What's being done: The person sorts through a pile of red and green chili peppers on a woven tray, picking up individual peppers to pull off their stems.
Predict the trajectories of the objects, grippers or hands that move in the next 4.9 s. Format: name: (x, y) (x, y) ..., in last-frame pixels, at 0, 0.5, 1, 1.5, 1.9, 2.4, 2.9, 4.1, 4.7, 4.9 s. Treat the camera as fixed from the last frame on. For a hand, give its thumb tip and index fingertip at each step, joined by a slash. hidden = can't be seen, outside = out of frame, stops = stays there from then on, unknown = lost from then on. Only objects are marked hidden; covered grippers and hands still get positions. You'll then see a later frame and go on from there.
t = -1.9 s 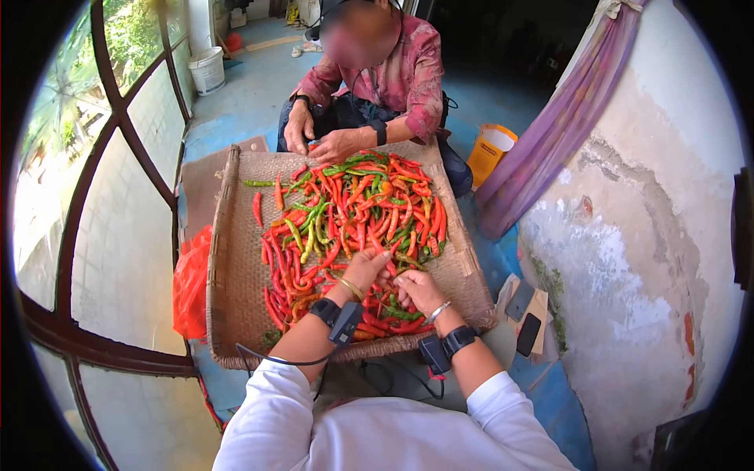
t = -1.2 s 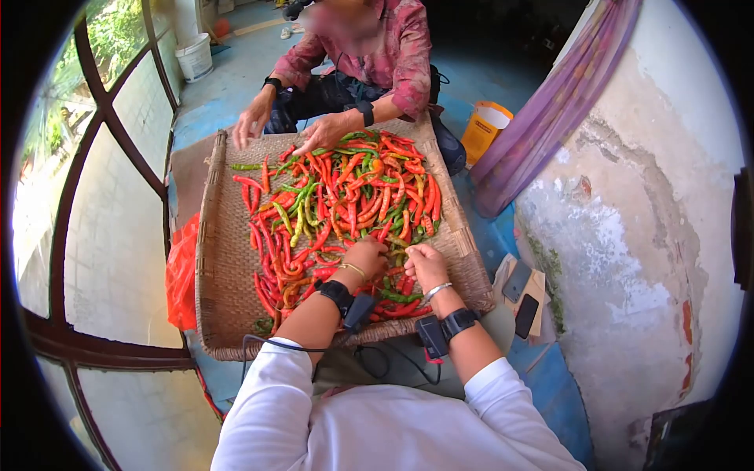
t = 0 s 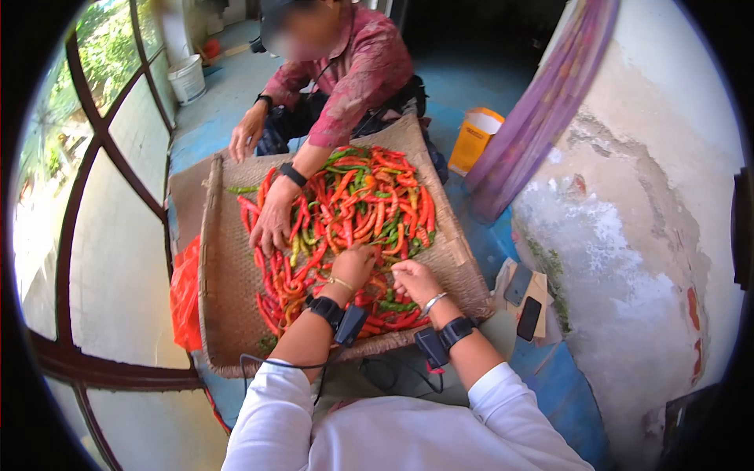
small green chili pepper: hidden hidden (389, 270) (344, 221) hidden hidden hidden hidden hidden hidden
thick green chili pepper: (397, 306) (397, 306) (397, 306) (397, 306) (397, 306) (397, 306) (397, 306) (397, 306) (405, 301) (403, 270)
left hand: (374, 257)/(375, 242) (359, 266)/(364, 256) (389, 277)/(388, 266) (346, 231)/(348, 226) (376, 273)/(370, 259) (387, 301)/(384, 292) (382, 282)/(380, 277) (388, 284)/(388, 271) (397, 314)/(393, 299) (396, 285)/(388, 283)
right hand: (395, 272)/(392, 270) (392, 275)/(393, 271) (397, 267)/(394, 262) (419, 252)/(411, 255) (404, 260)/(400, 263) (398, 269)/(397, 269) (394, 274)/(393, 275) (417, 255)/(413, 258) (417, 270)/(413, 273) (416, 273)/(416, 271)

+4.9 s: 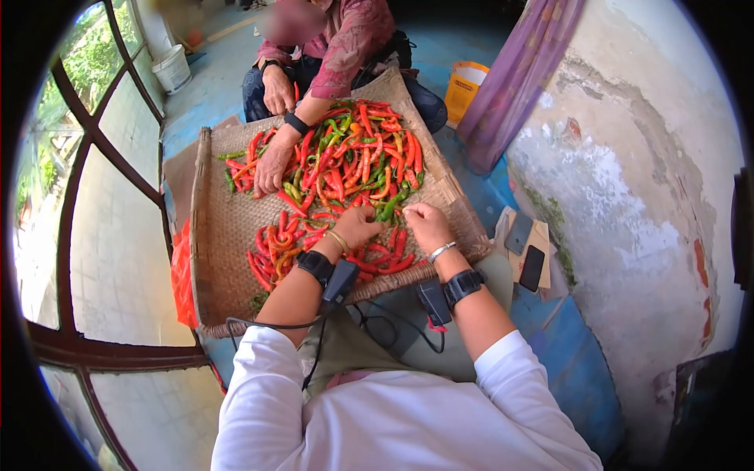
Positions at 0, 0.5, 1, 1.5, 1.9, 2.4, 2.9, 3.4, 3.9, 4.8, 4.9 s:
thick green chili pepper: (389, 208) (381, 228) hidden hidden hidden hidden hidden hidden hidden hidden hidden
left hand: (384, 226)/(376, 226) (375, 217)/(379, 225) (296, 170)/(303, 175) (361, 200)/(368, 206) (334, 180)/(346, 185) (350, 236)/(349, 227) (373, 226)/(370, 228) (294, 169)/(314, 172) (342, 207)/(344, 187) (370, 196)/(373, 198) (367, 195)/(371, 198)
right hand: (404, 212)/(404, 211) (400, 212)/(388, 218) (398, 213)/(389, 221) (381, 208)/(389, 209) (380, 209)/(376, 216) (379, 221)/(380, 224) (379, 212)/(376, 213) (386, 207)/(382, 209) (383, 213)/(381, 215) stops

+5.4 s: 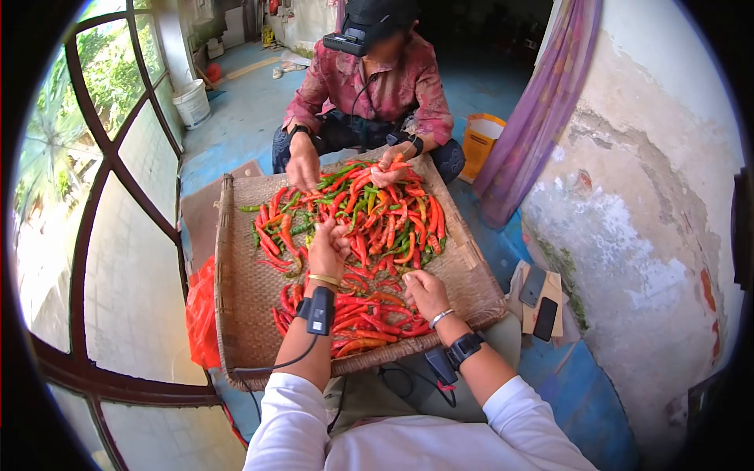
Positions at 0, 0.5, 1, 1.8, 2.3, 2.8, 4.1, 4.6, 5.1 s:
long red chili pepper: hidden hidden hidden (404, 272) (414, 280) (324, 208) hidden hidden hidden
red chili pepper: hidden hidden hidden hidden hidden hidden (378, 243) (419, 265) (408, 286)
left hand: (313, 226)/(330, 223) (369, 273)/(358, 271) (374, 255)/(375, 267) (410, 288)/(409, 284) (406, 288)/(409, 274) (340, 224)/(346, 232) (384, 256)/(378, 265) (412, 297)/(411, 295) (402, 292)/(409, 276)
right hand: (406, 278)/(404, 280) (403, 282)/(402, 283) (405, 283)/(404, 283) (413, 284)/(410, 273) (438, 261)/(421, 272) (429, 264)/(418, 276) (412, 277)/(410, 283) (414, 275)/(413, 280) (419, 269)/(412, 281)

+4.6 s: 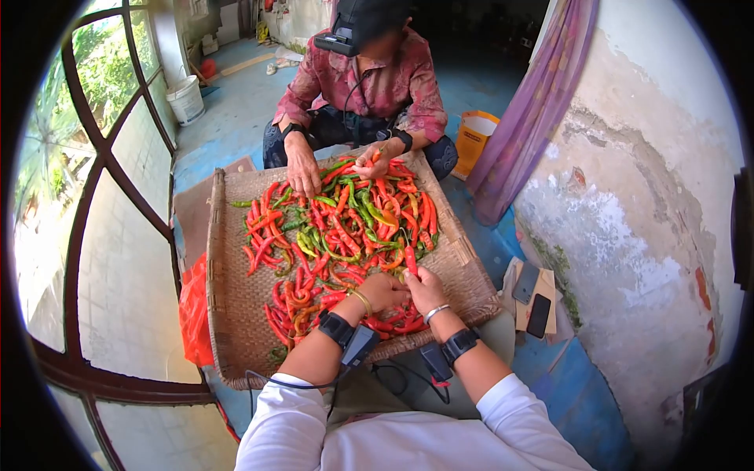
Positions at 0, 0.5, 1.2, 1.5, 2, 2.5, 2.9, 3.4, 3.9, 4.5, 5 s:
red chili pepper: (411, 261) (400, 283) hidden hidden hidden hidden hidden hidden hidden hidden hidden
red chili pepper: hidden hidden hidden hidden (391, 280) (353, 238) hidden hidden hidden hidden hidden
yellow-green chili pepper: hidden hidden hidden hidden hidden hidden hidden (378, 261) (398, 269) (284, 207) (267, 248)
left hand: (404, 293)/(403, 292) (394, 288)/(401, 272) (368, 280)/(368, 271) (375, 291)/(374, 283) (387, 281)/(389, 275) (356, 249)/(355, 246) (353, 265)/(351, 258) (379, 270)/(379, 261) (393, 272)/(396, 278) (382, 261)/(386, 242) (422, 232)/(428, 208)
right hand: (406, 271)/(405, 276) (411, 265)/(404, 277) (418, 265)/(409, 270) (410, 271)/(408, 273) (400, 276)/(399, 280) (408, 270)/(402, 273) (406, 274)/(401, 277) (404, 272)/(400, 277) (416, 263)/(409, 263) (415, 264)/(410, 266) (422, 263)/(416, 264)

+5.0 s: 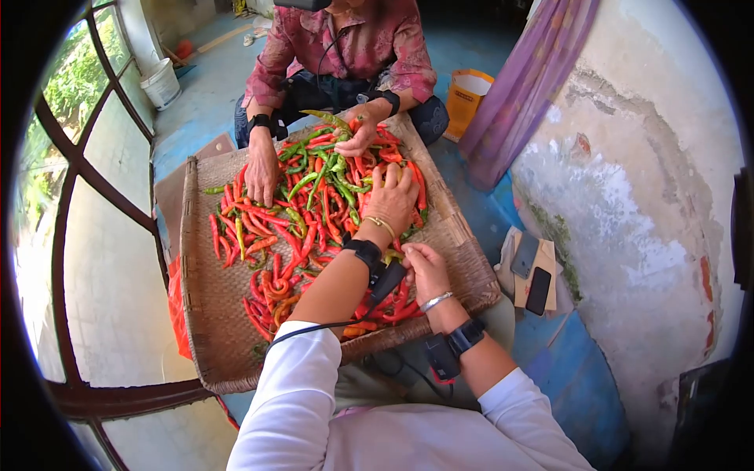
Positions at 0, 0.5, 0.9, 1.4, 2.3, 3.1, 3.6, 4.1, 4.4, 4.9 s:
handful of chili peppers: (392, 192) (386, 187) (385, 188) (373, 212) hidden hidden hidden hidden hidden hidden
yellow-orange chili pepper: hidden hidden hidden hidden (387, 261) (383, 259) (324, 236) (356, 260) (304, 234) hidden
left hand: (409, 210)/(415, 181) (396, 208)/(395, 181) (395, 204)/(395, 183) (378, 225)/(378, 215) (375, 306)/(375, 292) (378, 286)/(375, 270) (346, 254)/(352, 259) (357, 258)/(363, 271) (307, 239)/(318, 251) (327, 270)/(320, 265)
right hand: (409, 248)/(403, 248) (411, 250)/(403, 250) (412, 250)/(407, 251) (414, 250)/(407, 251) (391, 265)/(396, 254) (394, 255)/(395, 265) (401, 254)/(407, 245) (369, 289)/(375, 285) (377, 277)/(376, 279) (377, 274)/(378, 272)

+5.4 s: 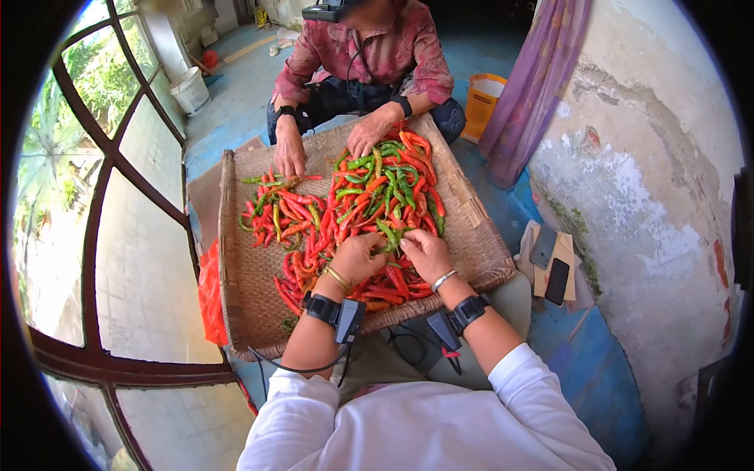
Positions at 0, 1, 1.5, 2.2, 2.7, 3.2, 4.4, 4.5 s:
light green chili pepper: (388, 233) (419, 232) (389, 235) (303, 198) stops
left hand: (382, 256)/(378, 251) (305, 198)/(303, 191) (387, 228)/(393, 231) (313, 195)/(326, 188) (364, 238)/(366, 228) (389, 226)/(396, 230) (391, 267)/(392, 255) (393, 264)/(394, 253)
right hand: (401, 244)/(404, 242) (423, 229)/(417, 227) (403, 247)/(398, 246) (413, 234)/(408, 233) (406, 242)/(403, 244) (400, 246)/(394, 248) (400, 261)/(401, 250) (399, 259)/(402, 251)

